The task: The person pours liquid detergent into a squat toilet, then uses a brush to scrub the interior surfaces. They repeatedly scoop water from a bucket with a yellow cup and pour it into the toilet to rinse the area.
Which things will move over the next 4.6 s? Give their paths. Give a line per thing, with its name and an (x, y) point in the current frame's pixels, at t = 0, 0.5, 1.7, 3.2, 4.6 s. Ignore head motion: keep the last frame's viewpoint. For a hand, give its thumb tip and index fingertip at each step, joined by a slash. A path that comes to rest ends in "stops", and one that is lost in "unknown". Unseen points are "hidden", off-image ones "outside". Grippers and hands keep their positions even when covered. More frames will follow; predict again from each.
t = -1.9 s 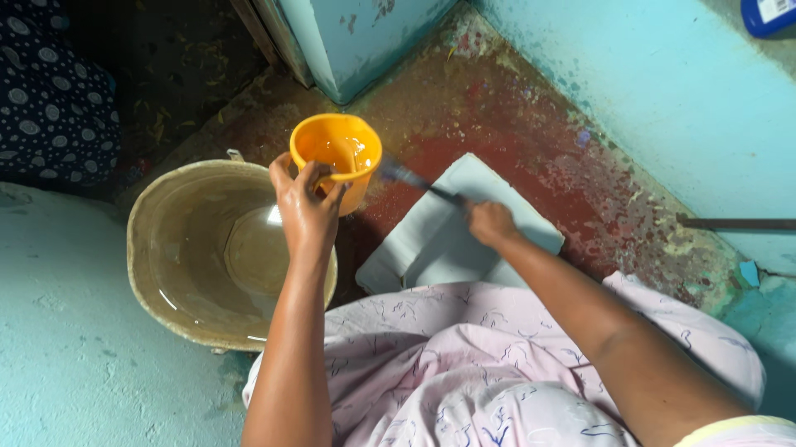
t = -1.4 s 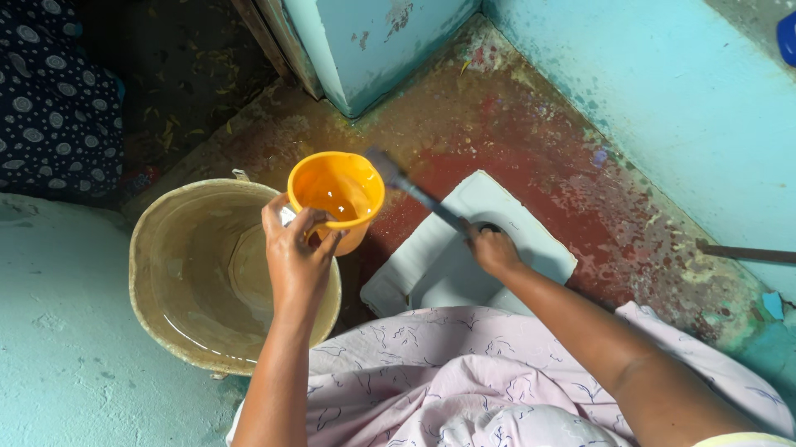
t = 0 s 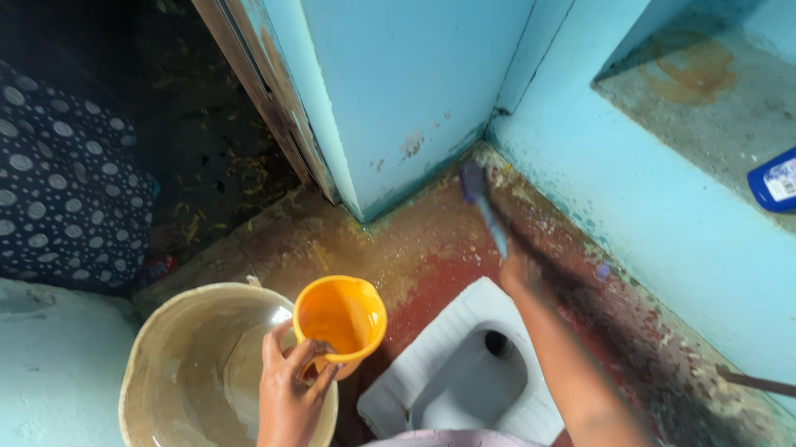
yellow plastic mug: (340, 324) (347, 330) (351, 350) (342, 355) (364, 347)
blue long-handled toilet brush: (486, 212) (501, 226) (502, 312) (437, 327) (418, 405)
left hand: (334, 364)/(327, 347) (341, 369)/(332, 348) (358, 374)/(338, 360) (355, 374)/(332, 359) (371, 365)/(353, 349)
right hand: (500, 260)/(508, 242) (510, 274)/(518, 268) (529, 373)/(537, 346) (456, 384)/(461, 356) outside/(465, 420)

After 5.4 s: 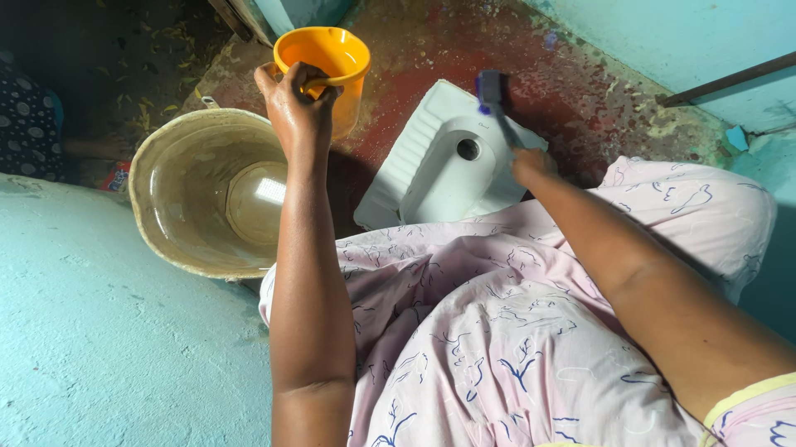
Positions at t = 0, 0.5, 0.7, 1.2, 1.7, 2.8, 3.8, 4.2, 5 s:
yellow plastic mug: (323, 75) (332, 71) (333, 70) (335, 63) (343, 60) (346, 61) (348, 70) (349, 70) (297, 96)
blue long-handled toilet brush: (502, 120) (490, 112) (501, 115) (466, 95) (508, 65) (420, 94) (523, 94) (489, 108) (525, 90)
left hand: (335, 88)/(315, 75) (341, 89)/(322, 74) (344, 91)/(325, 74) (345, 87)/(328, 69) (349, 88)/(336, 67) (352, 89)/(339, 70) (356, 94)/(340, 74) (356, 96)/(340, 77) (306, 113)/(286, 100)
right hand: (506, 168)/(508, 165) (508, 160)/(513, 148) (505, 166)/(511, 147) (474, 146)/(475, 135) (498, 122)/(507, 116) (444, 133)/(438, 112) (508, 146)/(512, 125) (507, 160)/(508, 137) (523, 139)/(534, 114)

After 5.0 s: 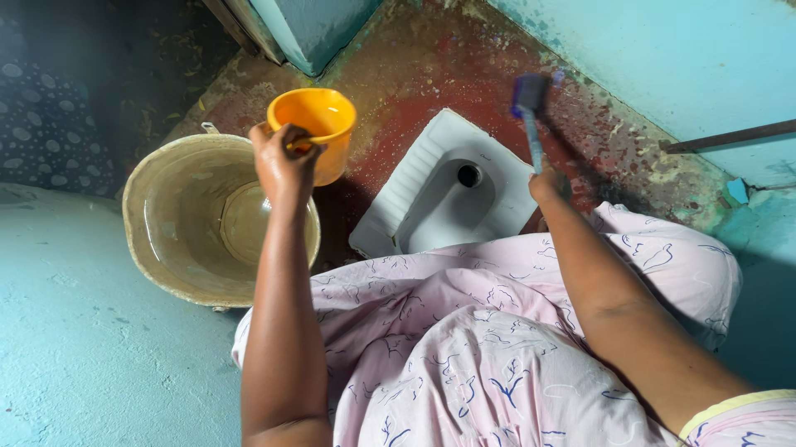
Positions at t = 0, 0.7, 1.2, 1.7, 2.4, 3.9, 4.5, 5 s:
yellow plastic mug: (313, 130) (259, 156) (253, 156) (238, 168) (260, 179) (276, 109) (297, 102) (299, 86)
blue long-handled toilet brush: (531, 128) (509, 130) (471, 138) (501, 134) (461, 153) (368, 200) (387, 150) (431, 73)
left hand: (321, 147)/(303, 134) (265, 173)/(247, 169) (255, 175)/(243, 168) (243, 180)/(232, 176) (265, 183)/(252, 180) (290, 129)/(271, 122) (304, 127)/(285, 115) (305, 119)/(287, 108)
right hand: (529, 175)/(540, 151) (510, 174)/(519, 149) (491, 185)/(494, 161) (508, 187)/(517, 162) (474, 203)/(478, 177) (431, 225)/(417, 208) (426, 192)/(427, 186) (450, 133)/(454, 119)

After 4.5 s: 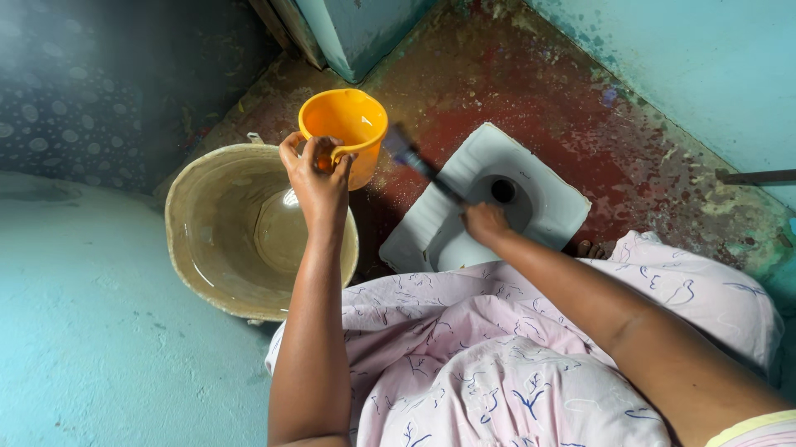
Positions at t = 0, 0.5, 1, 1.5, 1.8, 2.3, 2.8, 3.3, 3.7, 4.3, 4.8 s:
yellow plastic mug: (345, 133) (347, 119) (347, 121) (349, 129) (357, 139) (350, 151) (374, 135) (377, 120) (393, 120) (392, 102) (388, 111)
blue long-handled toilet brush: (425, 170) (474, 95) (460, 103) (485, 138) (520, 160) (571, 152) (541, 141) (489, 166) (587, 135) (609, 134) (559, 125)
left hand: (349, 156)/(332, 145) (351, 151)/(335, 140) (351, 151)/(337, 140) (353, 155)/(339, 144) (361, 156)/(346, 146) (350, 168)/(333, 157) (365, 158)/(347, 141) (382, 140)/(350, 112) (390, 137)/(374, 121) (389, 130)/(372, 107) (381, 137)/(369, 118)
right hand: (463, 215)/(464, 208) (491, 155)/(495, 141) (482, 166)/(485, 140) (517, 201)/(519, 174) (526, 216)/(532, 192) (548, 196)/(562, 182) (536, 187)/(545, 178) (522, 217)/(525, 195) (554, 189)/(578, 179) (562, 181)/(592, 165) (535, 185)/(558, 164)

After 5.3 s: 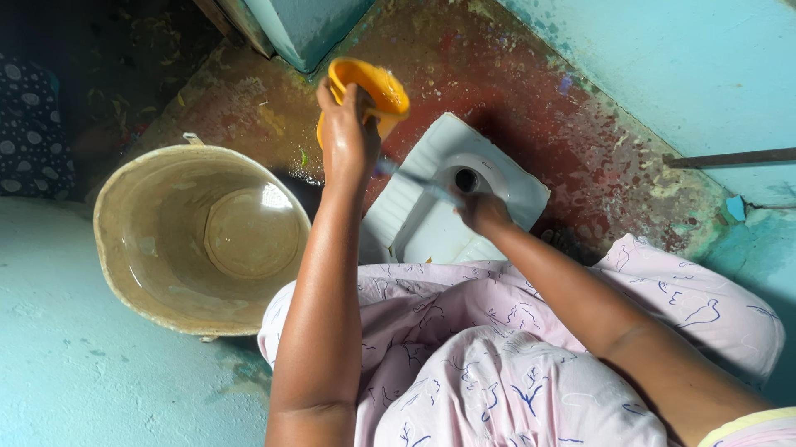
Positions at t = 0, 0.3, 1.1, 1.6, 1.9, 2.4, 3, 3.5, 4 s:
yellow plastic mug: (368, 99) (330, 62) (324, 94) (325, 78) (327, 81) (347, 105) (346, 103) (336, 106) (352, 117)
blue long-handled toilet brush: (410, 178) (420, 159) (384, 185) (409, 115) (445, 24) (422, 119) (425, 21) outside (411, 158)
left hand: (369, 118)/(357, 89) (338, 102)/(317, 83) (325, 125)/(307, 107) (323, 123)/(307, 101) (326, 122)/(311, 101) (333, 140)/(328, 103) (339, 138)/(330, 115) (329, 139)/(322, 122) (355, 135)/(346, 108)
right hand: (456, 209)/(453, 188) (454, 208)/(460, 183) (443, 207)/(427, 188) (455, 155)/(452, 142) (460, 72)/(466, 54) (456, 164)/(453, 144) (451, 65)/(452, 38) (470, 51)/(470, 56) (453, 178)/(443, 165)

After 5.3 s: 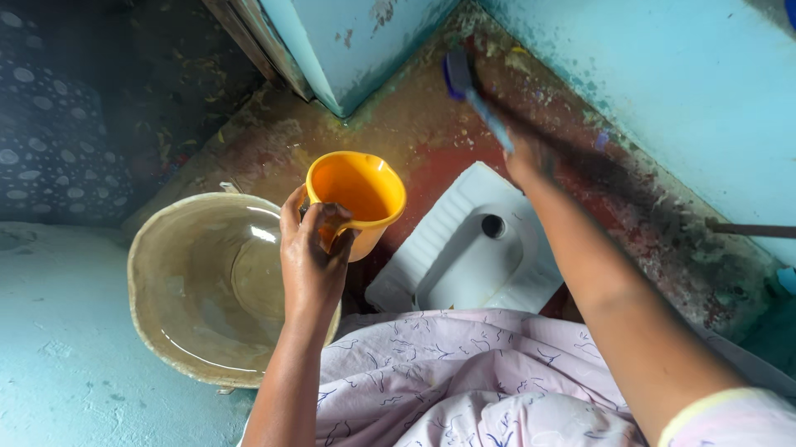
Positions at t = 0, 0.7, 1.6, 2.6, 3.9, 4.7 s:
yellow plastic mug: (356, 200) (379, 215) (379, 222) (391, 219) (390, 224) (363, 210)
blue long-handled toilet brush: (479, 106) (602, 212) (487, 236) (610, 178) (537, 236) (439, 259)
left hand: (351, 233)/(338, 215) (375, 237)/(360, 214) (394, 240)/(364, 215) (399, 245)/(375, 220) (399, 248)/(375, 220) (375, 233)/(350, 210)
right hand: (503, 153)/(506, 127) (569, 257)/(596, 238) (518, 289)/(519, 265) (596, 223)/(607, 212) (530, 297)/(537, 272) (478, 308)/(470, 280)

